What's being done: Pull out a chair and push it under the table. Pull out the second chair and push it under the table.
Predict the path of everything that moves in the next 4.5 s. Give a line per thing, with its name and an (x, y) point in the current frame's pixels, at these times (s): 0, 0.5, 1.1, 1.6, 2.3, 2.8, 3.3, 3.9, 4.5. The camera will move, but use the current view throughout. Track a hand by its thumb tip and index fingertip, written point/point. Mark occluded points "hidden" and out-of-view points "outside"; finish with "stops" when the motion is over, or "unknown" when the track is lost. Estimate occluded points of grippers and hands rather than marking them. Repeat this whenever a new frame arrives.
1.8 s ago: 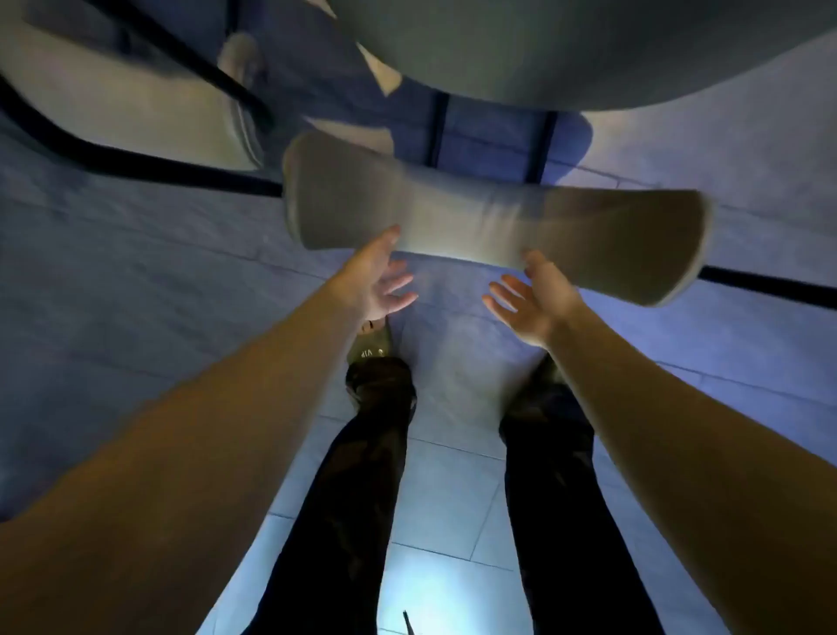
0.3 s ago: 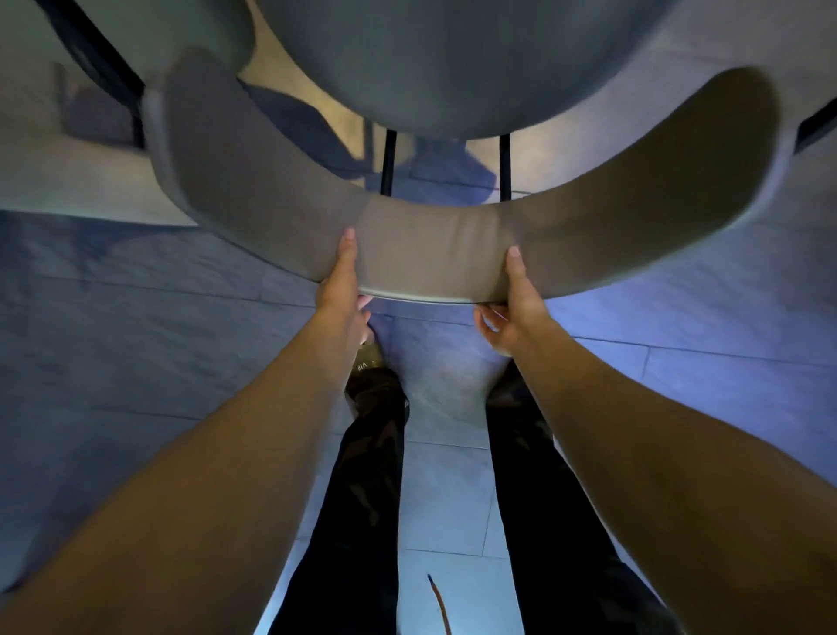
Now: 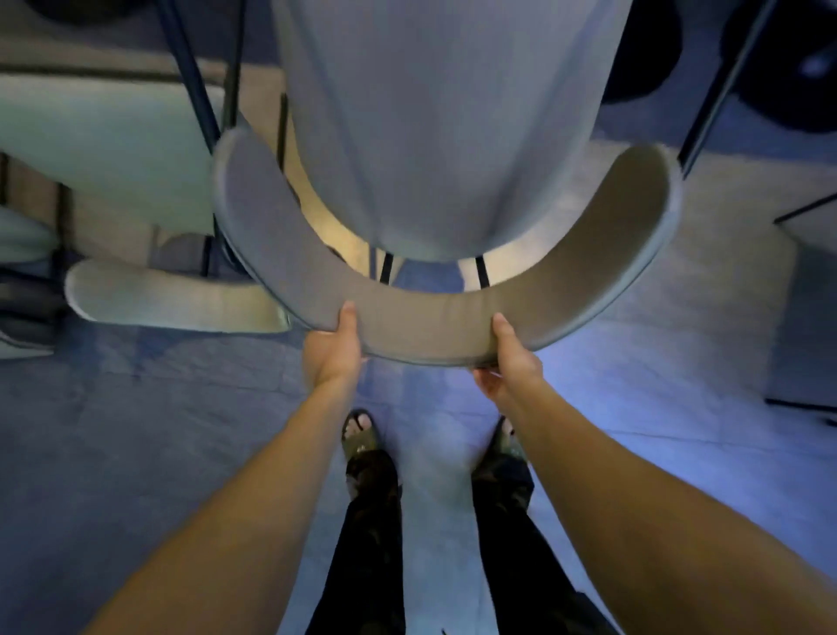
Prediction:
beige padded chair with black frame: (447, 190) (465, 111) (480, 66) (467, 64) (466, 71) (489, 79) stops
beige padded chair with black frame: (118, 177) (118, 177) (118, 177) (118, 177) (118, 177) (118, 177) (118, 177) (118, 177) (156, 273)
left hand: (352, 295)/(343, 323) (318, 147)/(311, 184) (350, 24)/(346, 77) outside/(346, 46) outside/(347, 36) (68, 99)/(105, 130) (78, 279)/(84, 284) (169, 303)/(180, 325) (176, 300)/(197, 315)
right hand: (494, 311)/(492, 339) (520, 213)/(521, 236) (550, 91)/(546, 103) (559, 44)/(551, 68) (573, 11)/(555, 62) (186, 62)/(160, 106) (180, 253)/(165, 274) (234, 309)/(243, 329) (241, 305)/(247, 320)

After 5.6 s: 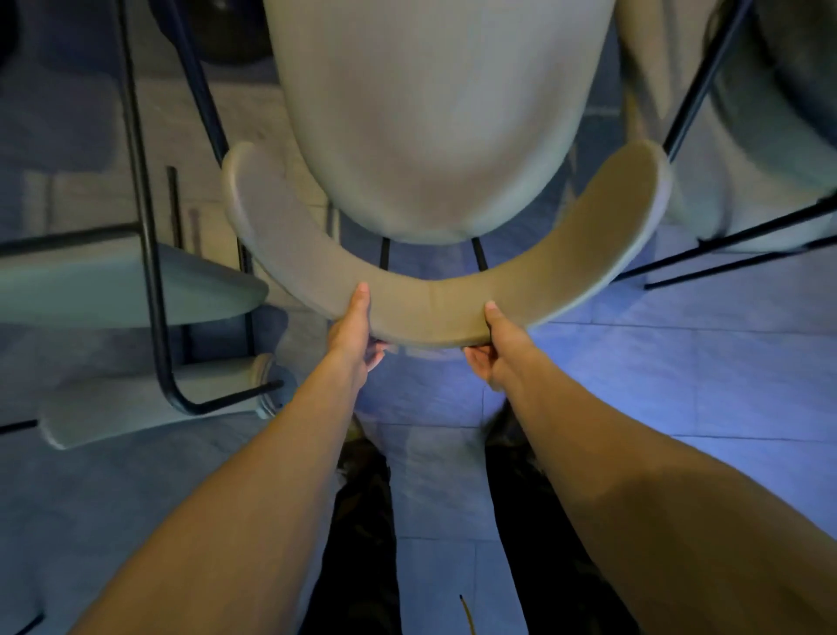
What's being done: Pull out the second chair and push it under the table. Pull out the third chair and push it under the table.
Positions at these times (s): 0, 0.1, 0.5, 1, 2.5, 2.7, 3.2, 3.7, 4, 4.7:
beige padded chair with black frame: (442, 164) (443, 149) (443, 109) (446, 118) (450, 145) (435, 151) stops
beige padded chair with black frame: (111, 301) (111, 301) (111, 301) (111, 301) (111, 301) (111, 301) (111, 301) (111, 301) (111, 301) (169, 377)
left hand: (366, 282)/(377, 308) (363, 276)/(375, 305) (358, 247)/(375, 283) (347, 203)/(360, 220) (295, 155)/(310, 220) (137, 219)/(142, 250) outside (124, 403)/(146, 417) (161, 399)/(180, 417) (176, 394)/(194, 404)
right hand: (482, 301)/(477, 324) (487, 297)/(484, 322) (504, 275)/(505, 297) (517, 217)/(515, 240) (499, 190)/(498, 265) (193, 186)/(233, 272) (72, 338)/(58, 383) (197, 385)/(190, 412) (228, 396)/(234, 415) (234, 385)/(242, 400)

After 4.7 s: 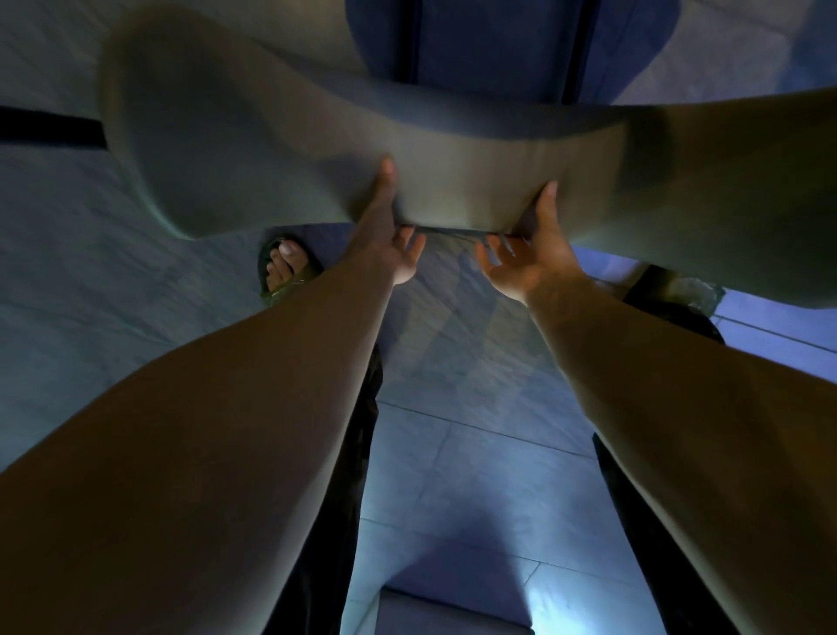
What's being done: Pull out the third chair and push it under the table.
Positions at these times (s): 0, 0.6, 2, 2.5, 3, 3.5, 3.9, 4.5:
left hand: (399, 157)/(405, 193) outside/(353, 109) unknown
right hand: (540, 172)/(507, 210) (736, 21)/(629, 152) unknown

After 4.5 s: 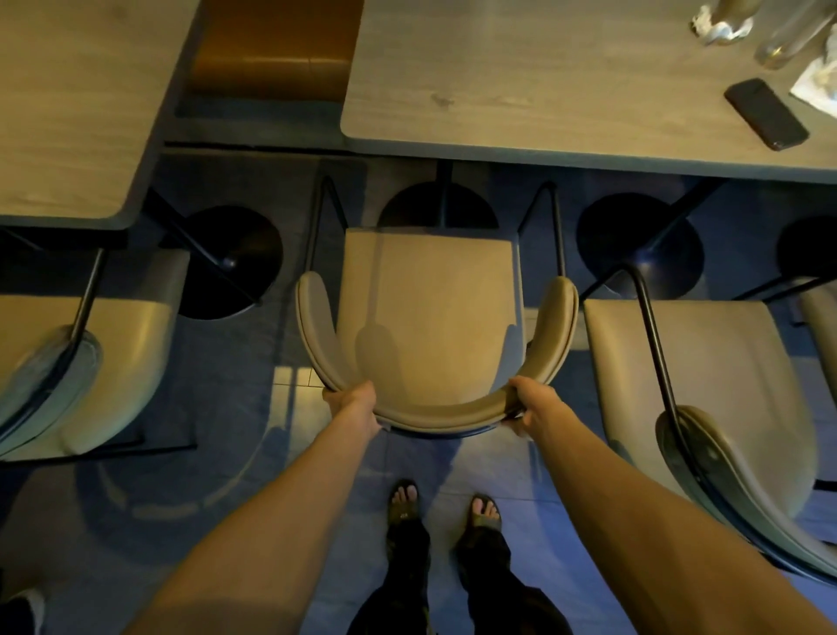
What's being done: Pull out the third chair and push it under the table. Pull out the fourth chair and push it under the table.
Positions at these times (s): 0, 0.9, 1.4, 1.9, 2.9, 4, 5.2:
beige padded chair with black frame: (713, 419) (713, 419) (713, 419) (700, 419) (675, 379) (645, 349) (655, 344)
beige padded chair with black frame: (432, 334) (423, 322) (411, 323) stops
left hand: (375, 386)/(345, 383) (398, 366)/(389, 395) (643, 432)/(626, 440) (808, 494)/(732, 487) (702, 409)/(665, 398) (649, 350)/(621, 345) (560, 321)/(531, 313)
right hand: (504, 384)/(514, 388) (555, 370)/(556, 388) unknown

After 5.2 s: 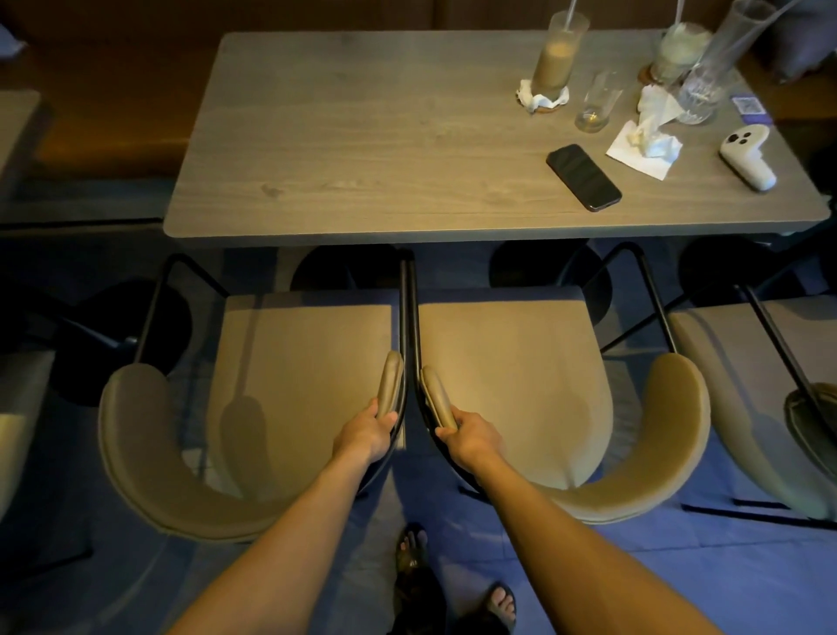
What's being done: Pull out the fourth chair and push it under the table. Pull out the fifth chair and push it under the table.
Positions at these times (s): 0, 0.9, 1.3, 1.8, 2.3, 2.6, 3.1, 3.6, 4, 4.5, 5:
beige padded chair with black frame: (778, 399) (778, 399) (778, 399) (778, 399) (778, 399) (778, 399) (791, 403) (764, 410) (768, 416) (729, 398) (688, 386)
beige padded chair with black frame: (281, 406) (286, 408) (418, 359) stops
left hand: (391, 407)/(373, 396) (403, 417)/(376, 401) (487, 434)/(500, 450) outside outside outside outside outside outside outside (805, 405)/(785, 422)
right hand: (437, 427)/(441, 414) (440, 429)/(454, 417) (549, 458)/(543, 466) outside outside outside outside outside outside outside outside

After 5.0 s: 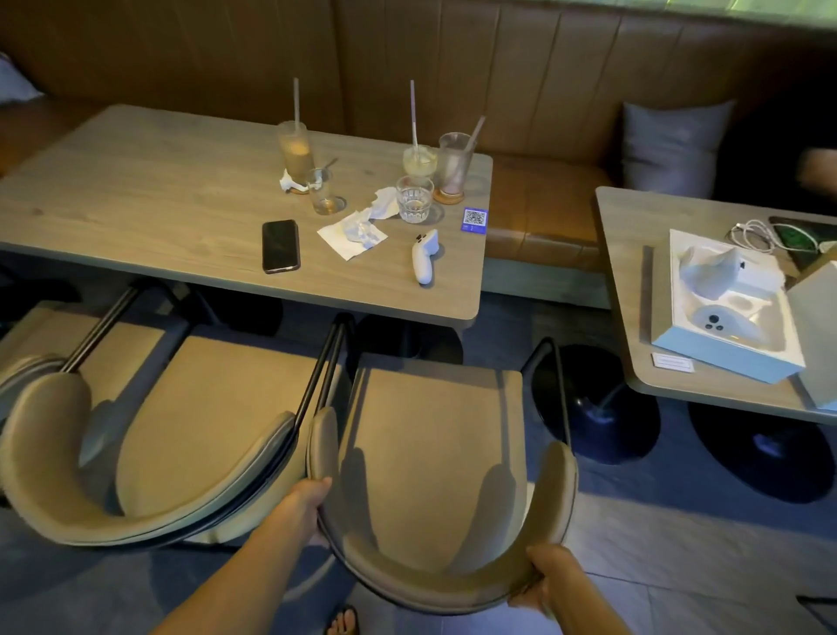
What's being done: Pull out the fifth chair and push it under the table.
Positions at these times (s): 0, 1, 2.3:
beige padded chair with black frame: (438, 478) (448, 481) (447, 495)
left hand: (333, 481)/(335, 500) (253, 454)/(245, 443) (263, 454)/(263, 458)
right hand: (526, 560)/(526, 556) (287, 512)/(341, 494) (299, 505)/(330, 472)

